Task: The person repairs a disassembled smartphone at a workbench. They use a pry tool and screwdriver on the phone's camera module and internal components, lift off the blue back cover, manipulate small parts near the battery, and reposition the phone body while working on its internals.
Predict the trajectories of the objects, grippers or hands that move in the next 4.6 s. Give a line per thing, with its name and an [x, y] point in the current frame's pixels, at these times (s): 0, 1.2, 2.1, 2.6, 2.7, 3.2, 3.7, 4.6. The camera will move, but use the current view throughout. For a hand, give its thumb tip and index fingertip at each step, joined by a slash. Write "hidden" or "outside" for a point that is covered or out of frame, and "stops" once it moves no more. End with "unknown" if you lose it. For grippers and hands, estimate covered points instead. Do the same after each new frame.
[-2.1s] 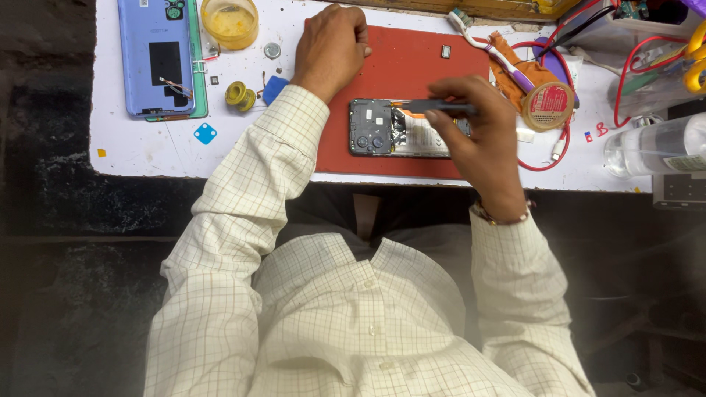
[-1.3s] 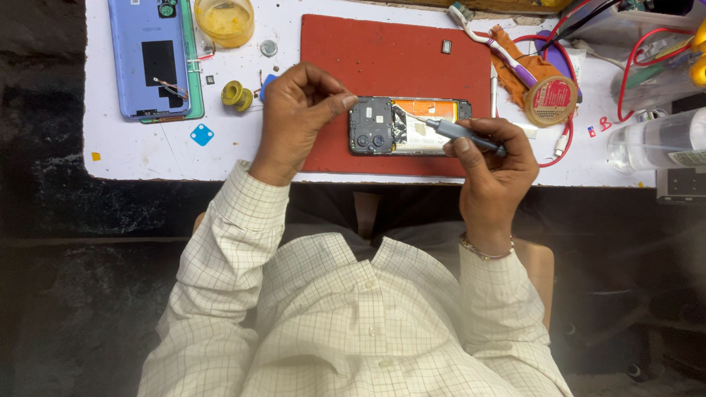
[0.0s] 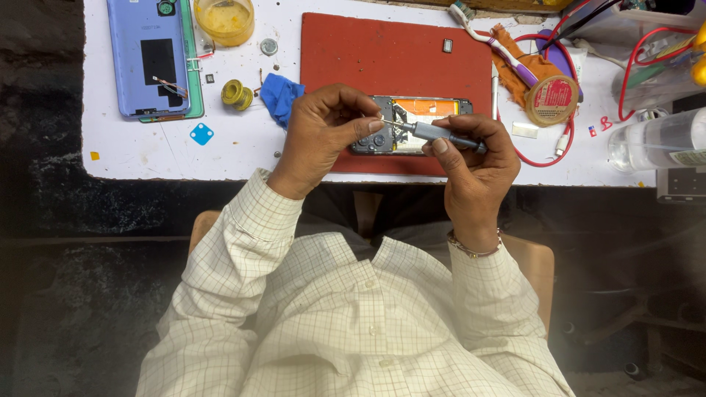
grey precision screwdriver: [435, 132] [445, 121] [409, 107] [411, 96] [409, 104] [412, 105] [416, 106] [465, 129]
left hand: [377, 123]/[372, 112] [361, 95]/[360, 85] [359, 99]/[356, 82] [377, 79]/[339, 1] [345, 55]/outside [333, 48]/[319, 24] [376, 63]/[359, 60] [350, 90]/[337, 80]
right hand: [439, 140]/[457, 121] [442, 133]/[451, 91] [404, 123]/[395, 83] [378, 100]/[388, 60] [381, 112]/[389, 76] [408, 115]/[390, 78] [405, 118]/[400, 86] [467, 132]/[491, 119]

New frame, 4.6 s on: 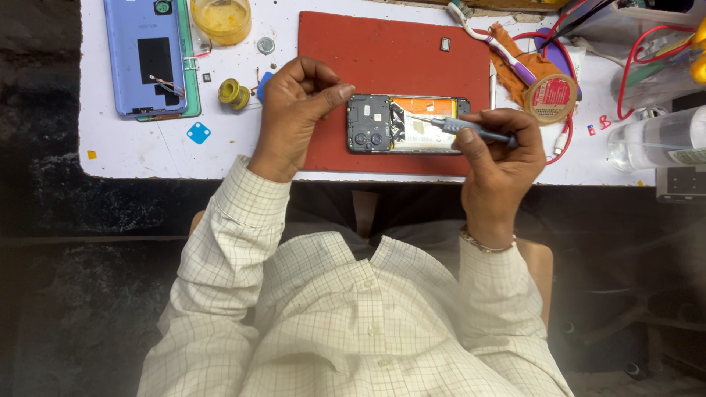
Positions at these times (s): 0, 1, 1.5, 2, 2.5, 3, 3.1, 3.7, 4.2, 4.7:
grey precision screwdriver: [463, 128] [420, 119] [406, 118] [389, 113] [372, 106] [372, 102] [374, 101] [425, 107] [492, 118] [497, 124]
left hand: [348, 89]/[335, 79] [360, 99]/[349, 92] [336, 74]/[332, 79] [339, 75]/[334, 78] [371, 126]/[352, 55] [373, 121]/[329, 22] [347, 91]/[303, 18] [344, 78]/[342, 74] [361, 56]/[348, 51] [344, 84]/[334, 84]
right hand: [466, 131]/[490, 119] [416, 131]/[439, 125] [406, 128]/[410, 106] [380, 124]/[379, 102] [337, 130]/[352, 58] [338, 119]/[347, 57] [347, 112]/[353, 51] [407, 112]/[418, 80] [493, 119]/[516, 107] [500, 126]/[522, 120]

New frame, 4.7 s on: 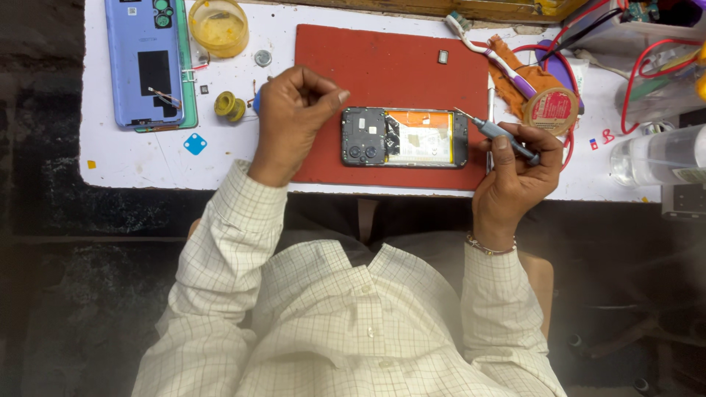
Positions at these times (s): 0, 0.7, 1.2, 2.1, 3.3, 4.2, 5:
grey precision screwdriver: [499, 135] [419, 136] [413, 139] [407, 119] [360, 99] [367, 97] [517, 78]
left hand: [344, 93]/[334, 93] [357, 116]/[343, 105] [356, 115]/[342, 105] [329, 90]/[330, 88] [375, 134]/[333, 53] [336, 118]/[334, 88] [308, 91]/[287, 67]
right hand: [502, 137]/[525, 131] [420, 147]/[445, 135] [409, 151]/[432, 141] [402, 131]/[407, 95] [323, 125]/[329, 48] [362, 107]/[341, 64] [512, 79]/[521, 72]

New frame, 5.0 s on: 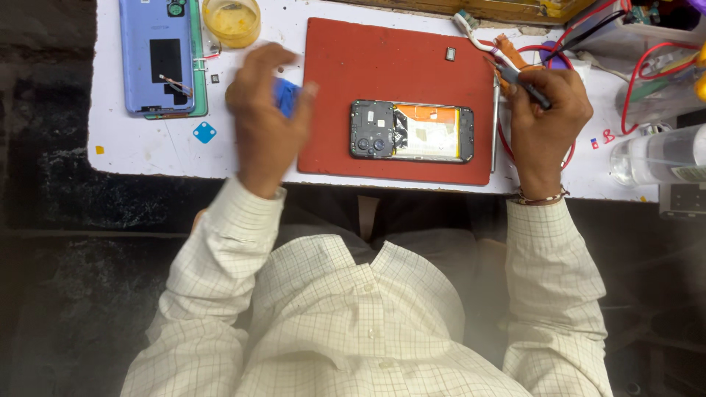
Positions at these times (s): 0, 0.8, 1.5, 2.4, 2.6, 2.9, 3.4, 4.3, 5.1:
grey precision screwdriver: [518, 79] [506, 83] [506, 81] [503, 83] [504, 83] [504, 83] [504, 83] [505, 83] [511, 76]
blue phone back cover: [157, 51] [154, 51] [253, 58] [370, 32] [377, 31] [385, 24] [382, 23] [380, 38] [391, 50]
small thin flex cable: [175, 84] [175, 84] [245, 96] [350, 70] [355, 67] [355, 61] [355, 59] hidden [371, 92]
left hand: [313, 87]/[294, 62] [198, 93]/[99, 38] [270, 104]/[201, 55] [341, 77]/[352, 19] [338, 71]/[357, 25] [335, 52]/[357, 35] [337, 52]/[357, 30] [351, 86]/[340, 5] [369, 100]/[364, 18]
right hand: [514, 80]/[523, 74] [510, 105]/[514, 95] [509, 104]/[513, 94] [499, 102]/[503, 98] [499, 103]/[502, 99] [498, 102]/[502, 98] [495, 103]/[497, 101] [497, 104]/[498, 102] [384, 114]/[382, 94]

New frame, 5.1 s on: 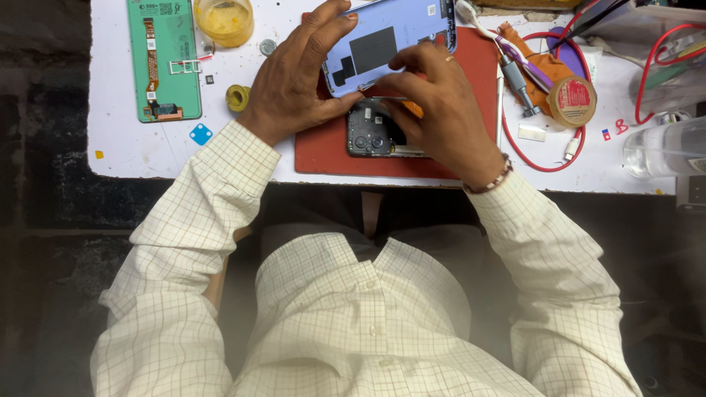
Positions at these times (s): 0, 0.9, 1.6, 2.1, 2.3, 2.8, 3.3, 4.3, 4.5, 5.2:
blue phone back cover: [388, 44] [374, 40] [373, 33] [329, 41] [321, 51] [333, 56] [324, 79] [333, 96] [331, 60] [360, 38]
small thin flex cable: [370, 88] [447, 49] [484, 68] [483, 79] [481, 80] [481, 81] [483, 80] [488, 76] [479, 68] [475, 81]
left hand: [370, 95]/[361, 11] [367, 72]/outside [365, 63]/outside [360, 105]/[303, 61] [355, 114]/[301, 83] [308, 113]/[315, 85] [304, 146]/[312, 119] [324, 154]/[325, 125] [333, 119]/[332, 86] [390, 99]/[378, 78]
right hand: [386, 109]/[383, 88] [454, 58]/[451, 56] [483, 80]/[481, 78] [474, 88]/[475, 83] [472, 89]/[472, 84] [471, 88]/[471, 84] [474, 88]/[474, 83] [482, 82]/[480, 81] [475, 70]/[476, 68] [513, 94]/[519, 88]

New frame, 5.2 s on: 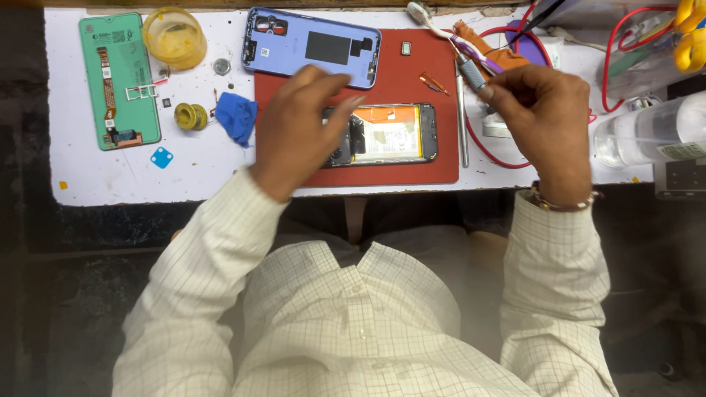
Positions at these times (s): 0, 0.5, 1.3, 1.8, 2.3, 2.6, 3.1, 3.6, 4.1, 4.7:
grey precision screwdriver: [473, 76] [481, 75] [398, 168] [391, 160] [388, 160] [372, 150] [382, 108] [382, 127] [350, 142] [370, 141]
crumpled blue cloth: [236, 116] [236, 116] [236, 116] [236, 116] [236, 116] [236, 116] [236, 116] [236, 116] [236, 116] [215, 95]
left hand: [360, 104]/[347, 84] [319, 175]/[302, 116] [350, 182]/[338, 103] [356, 177]/[343, 99] [356, 177]/[345, 99] [359, 192]/[351, 179] [374, 258]/[373, 260] [365, 267]/[358, 264] [343, 234]/[340, 228] [291, 129]/[283, 113]
right hand: [487, 88]/[493, 82] [489, 101]/[504, 87] [435, 178]/[432, 165] [426, 168]/[425, 158] [424, 170]/[422, 157] [410, 146]/[408, 135] [407, 104]/[402, 99] [393, 128]/[384, 105] [373, 152]/[365, 123] [371, 156]/[381, 122]

